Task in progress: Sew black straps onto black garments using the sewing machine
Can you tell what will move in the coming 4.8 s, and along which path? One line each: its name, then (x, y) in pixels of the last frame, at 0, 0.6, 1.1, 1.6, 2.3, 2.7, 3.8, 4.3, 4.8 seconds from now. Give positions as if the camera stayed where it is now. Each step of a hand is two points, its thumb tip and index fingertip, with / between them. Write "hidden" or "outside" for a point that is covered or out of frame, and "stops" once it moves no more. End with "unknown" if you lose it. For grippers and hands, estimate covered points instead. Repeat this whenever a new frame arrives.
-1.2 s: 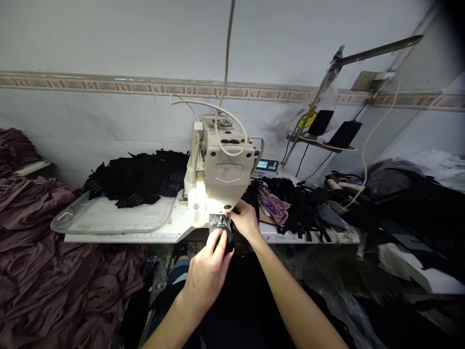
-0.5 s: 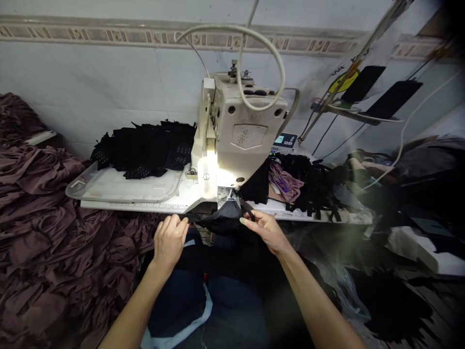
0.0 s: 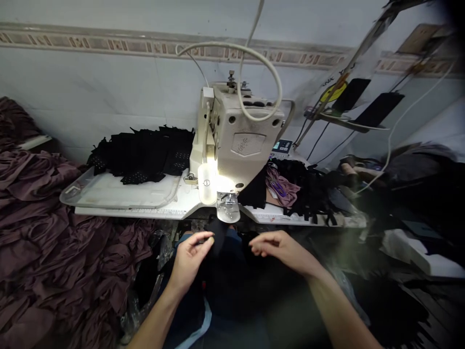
black garment: (229, 257) (246, 282) (242, 256) (244, 256) (243, 249) (247, 247) (232, 239) (234, 257) (252, 279)
left hand: (212, 240)/(214, 236) (231, 263)/(241, 261) (232, 235)/(243, 221) (233, 236)/(243, 220) (229, 236)/(239, 220) (238, 243)/(245, 221) (230, 231)/(235, 212) (210, 259)/(213, 259) (229, 277)/(225, 269)
right hand: (253, 251)/(249, 254) (234, 246)/(236, 257) (229, 206)/(229, 210) (243, 210)/(235, 209) (232, 205)/(234, 211) (233, 205)/(233, 209) (231, 238)/(209, 239) (258, 265)/(261, 278) unknown

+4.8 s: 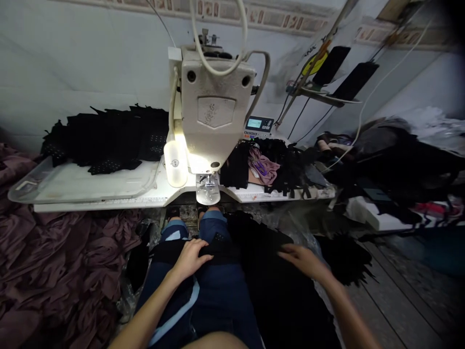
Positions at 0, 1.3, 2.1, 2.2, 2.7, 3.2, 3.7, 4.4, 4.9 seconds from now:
black garment: (236, 254) (205, 258) (211, 251) (215, 250) (221, 251) (207, 254) (215, 254) (229, 261) (223, 239)
left hand: (215, 255)/(211, 248) (198, 243)/(203, 248) (229, 309)/(234, 279) (243, 325)/(250, 296) (221, 236)/(216, 250) (187, 235)/(189, 231) (190, 237)/(189, 232) (240, 249)/(250, 243) (199, 220)/(205, 207)

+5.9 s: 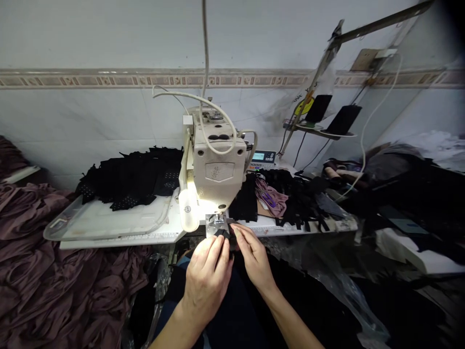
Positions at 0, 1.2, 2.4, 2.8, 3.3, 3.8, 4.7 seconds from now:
black garment: (238, 273) (242, 273) (222, 262) (220, 263) (227, 283) (238, 288) (235, 274)
left hand: (227, 257)/(233, 241) (233, 259)/(231, 240) (204, 241)/(201, 229) (208, 253)/(209, 256) outside (233, 281)/(237, 281) (226, 251)/(223, 233)
right hand: (237, 234)/(227, 227) (222, 225)/(222, 230) (239, 263)/(241, 265) (240, 242)/(237, 242) (242, 257)/(245, 257) (237, 262)/(240, 271) (231, 227)/(226, 227)

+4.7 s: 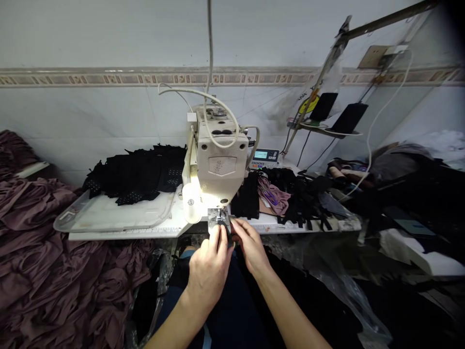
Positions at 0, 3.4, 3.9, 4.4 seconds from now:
black garment: (236, 267) (226, 260) (234, 268) (232, 263)
black strap: hidden (249, 284) (229, 284) (223, 230)
left hand: (227, 245)/(225, 228) (242, 308)/(242, 303) (226, 243)/(225, 230) (225, 247)/(227, 234)
right hand: (232, 222)/(228, 222) (254, 267)/(253, 274) (224, 302)/(230, 306) (219, 221)/(222, 225)

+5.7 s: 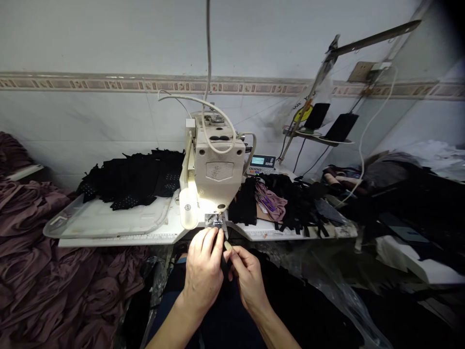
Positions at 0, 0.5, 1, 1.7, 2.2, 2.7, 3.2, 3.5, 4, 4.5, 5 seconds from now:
black garment: (227, 276) (222, 272) (215, 272) (230, 276) (234, 268) (233, 267) (216, 268) (215, 266) (216, 305) (227, 282) (231, 270)
black strap: (225, 245) (226, 242) (222, 248) (227, 240) (225, 226) (227, 226) hidden hidden hidden hidden hidden
left hand: (219, 249)/(224, 231) (210, 256)/(206, 236) (215, 243)/(214, 254) (219, 257)/(223, 263) (222, 257)/(225, 241) (226, 249)/(226, 231) (184, 291)/(180, 295) (177, 288)/(176, 282) (196, 283)/(192, 291) (203, 266)/(219, 251) (221, 254)/(225, 232)
right hand: (229, 249)/(223, 259) (237, 244)/(233, 249) (214, 257)/(227, 263) (226, 232)/(228, 233) (222, 212)/(222, 211) (221, 205)/(222, 206) (236, 257)/(245, 257) (241, 258)/(247, 266) (232, 286)/(231, 285) (221, 242)/(226, 252) (233, 231)/(229, 242)

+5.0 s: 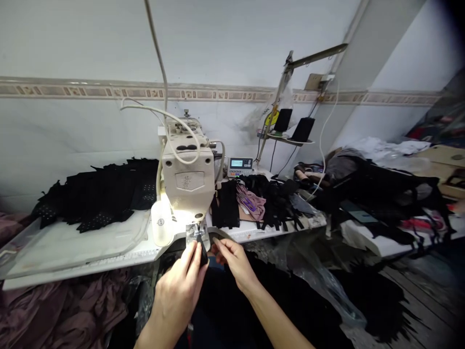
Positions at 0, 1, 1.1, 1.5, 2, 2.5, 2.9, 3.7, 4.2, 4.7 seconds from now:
black garment: (214, 281) (207, 278) (207, 277) (201, 283) (201, 283) (212, 285) (213, 284) (213, 284) (213, 290) (214, 289)
black strap: hidden (229, 196) (236, 192) (230, 292) (230, 280) (217, 263) (217, 282) (202, 246) (208, 257) (208, 255)
left hand: (203, 265)/(205, 242) (186, 290)/(193, 270) (185, 290)/(191, 271) (238, 326)/(225, 277) (223, 318)/(224, 345) (196, 275)/(204, 259) (204, 265)/(206, 250) (199, 265)/(206, 251) (199, 261)/(204, 244) (199, 261)/(203, 241)
right hand: (215, 238)/(213, 250) (226, 188)/(233, 193) (231, 182)/(236, 190) (229, 300)/(226, 293) (229, 254)/(232, 262) (221, 264)/(228, 273) (212, 295)/(220, 300) (203, 238)/(209, 244) (210, 255)/(209, 262) (210, 251)/(210, 256)

